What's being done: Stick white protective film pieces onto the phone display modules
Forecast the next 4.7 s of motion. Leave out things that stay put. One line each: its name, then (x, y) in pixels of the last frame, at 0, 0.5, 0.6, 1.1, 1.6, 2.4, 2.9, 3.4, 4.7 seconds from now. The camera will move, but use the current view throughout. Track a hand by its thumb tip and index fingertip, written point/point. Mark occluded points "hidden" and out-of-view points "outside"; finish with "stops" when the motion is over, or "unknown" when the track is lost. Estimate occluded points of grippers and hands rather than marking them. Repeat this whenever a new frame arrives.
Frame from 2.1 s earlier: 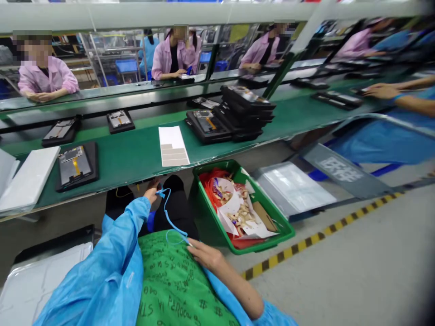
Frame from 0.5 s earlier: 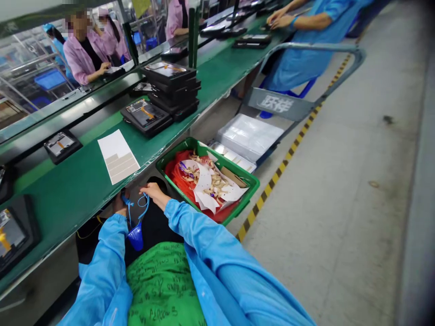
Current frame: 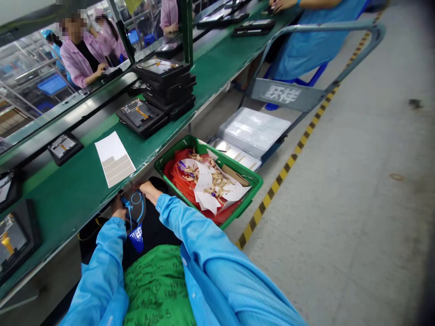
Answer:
display module on black foam pad: (5, 188) (5, 188) (5, 188) (5, 188) (5, 188) (5, 188) (25, 175) (24, 175) (74, 201)

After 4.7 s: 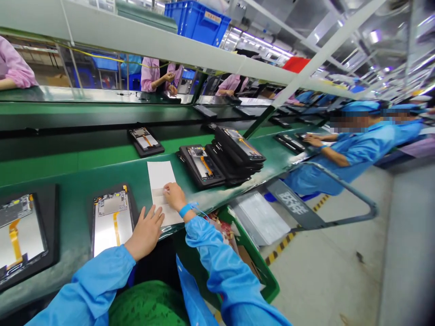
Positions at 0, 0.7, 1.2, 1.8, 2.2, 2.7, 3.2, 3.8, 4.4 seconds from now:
small gray tape piece: hidden hidden hidden (123, 209) (107, 204) (104, 215) (103, 214) (104, 213) hidden
left hand: (160, 229)/(165, 216) (161, 229)/(165, 215) (156, 227)/(162, 218) (129, 262)/(139, 246) (89, 240)/(100, 226) (91, 235)/(103, 222) (95, 234)/(108, 216) (96, 232)/(108, 215) (101, 229)/(108, 215)
right hand: (166, 192)/(164, 189) (167, 194)/(162, 190) (166, 190)/(165, 191) (129, 205)/(129, 209) (114, 205)/(113, 208) (109, 210)/(109, 213) (109, 209)/(108, 212) (111, 209)/(108, 211) (119, 207)/(115, 202)

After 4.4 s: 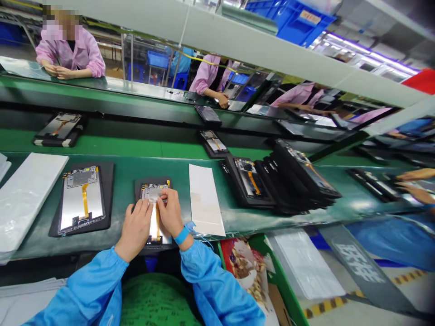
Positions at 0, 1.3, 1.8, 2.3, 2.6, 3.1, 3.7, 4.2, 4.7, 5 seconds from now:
flat silver-white rectangular piece: hidden hidden hidden (98, 221) (181, 254) (179, 256) (187, 262) (191, 255) (210, 282) (205, 280)
tan adhesive backing strip: hidden hidden hidden (115, 202) (144, 221) (194, 254) (224, 254) hidden hidden hidden
tan adhesive backing strip: hidden hidden hidden (83, 242) (168, 259) (161, 255) (172, 262) (186, 268) (219, 257) hidden

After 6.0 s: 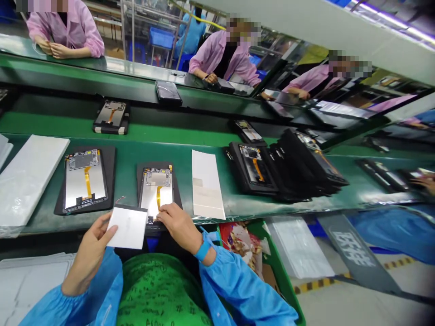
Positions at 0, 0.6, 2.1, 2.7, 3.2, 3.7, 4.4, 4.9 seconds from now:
display module on black foam pad: (157, 193) (157, 193) (157, 193) (157, 193) (157, 193) (157, 193) (164, 189) (208, 119)
flat silver-white rectangular piece: (127, 227) (163, 201) (160, 203) (160, 202) (160, 203) (159, 204) (167, 201) (212, 120)
left hand: (119, 225)/(115, 211) (157, 201)/(148, 187) (147, 201)/(148, 187) (147, 202)/(147, 189) (145, 203)/(147, 188) (144, 202)/(145, 190) (149, 198)/(141, 184) (200, 120)/(194, 118)
right hand: (160, 219)/(158, 221) (184, 188)/(177, 186) (168, 219)/(164, 207) (168, 218)/(164, 207) (168, 218)/(165, 208) (168, 219)/(164, 208) (185, 208)/(185, 191) (224, 162)/(221, 152)

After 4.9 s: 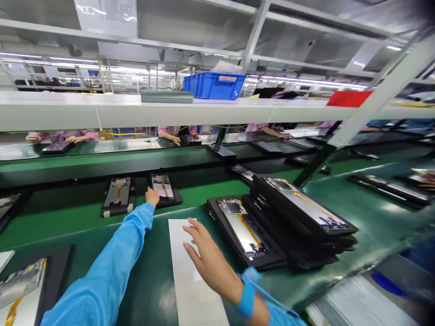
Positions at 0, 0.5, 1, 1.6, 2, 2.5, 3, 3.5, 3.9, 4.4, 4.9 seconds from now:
display module on black foam pad with taped corners: (118, 195) (123, 194) (114, 288) (105, 320) stops
small gray tape piece: hidden hidden hidden hidden hidden hidden hidden (171, 275) (109, 287) (100, 299) (100, 301)
left hand: (161, 187)/(156, 184) (113, 194)/(112, 193) (96, 302)/(85, 277) (167, 324)/(179, 302) (171, 324)/(179, 300) (171, 324)/(179, 301) (171, 324)/(179, 301) outside/(179, 315) outside outside/(101, 313) outside/(107, 299)
right hand: (186, 242)/(180, 229) (132, 199)/(137, 200) outside/(138, 283) (183, 268)/(181, 263) (180, 266)/(179, 259) (181, 268)/(179, 261) (180, 272)/(175, 265) (177, 273)/(175, 270) (112, 295)/(112, 298) (112, 285)/(111, 291) (113, 283)/(111, 288)

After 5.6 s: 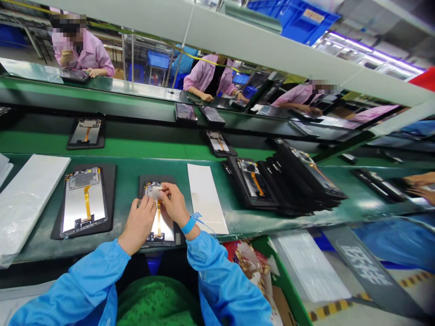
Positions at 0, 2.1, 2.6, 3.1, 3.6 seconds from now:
flat silver-white rectangular piece: hidden outside (159, 228) (188, 242) (206, 247)
tan adhesive backing strip: hidden outside (171, 218) (202, 242) (250, 228)
left hand: (151, 211)/(155, 203) outside (159, 231)/(157, 223) (194, 241)/(190, 225) (206, 243)/(205, 231)

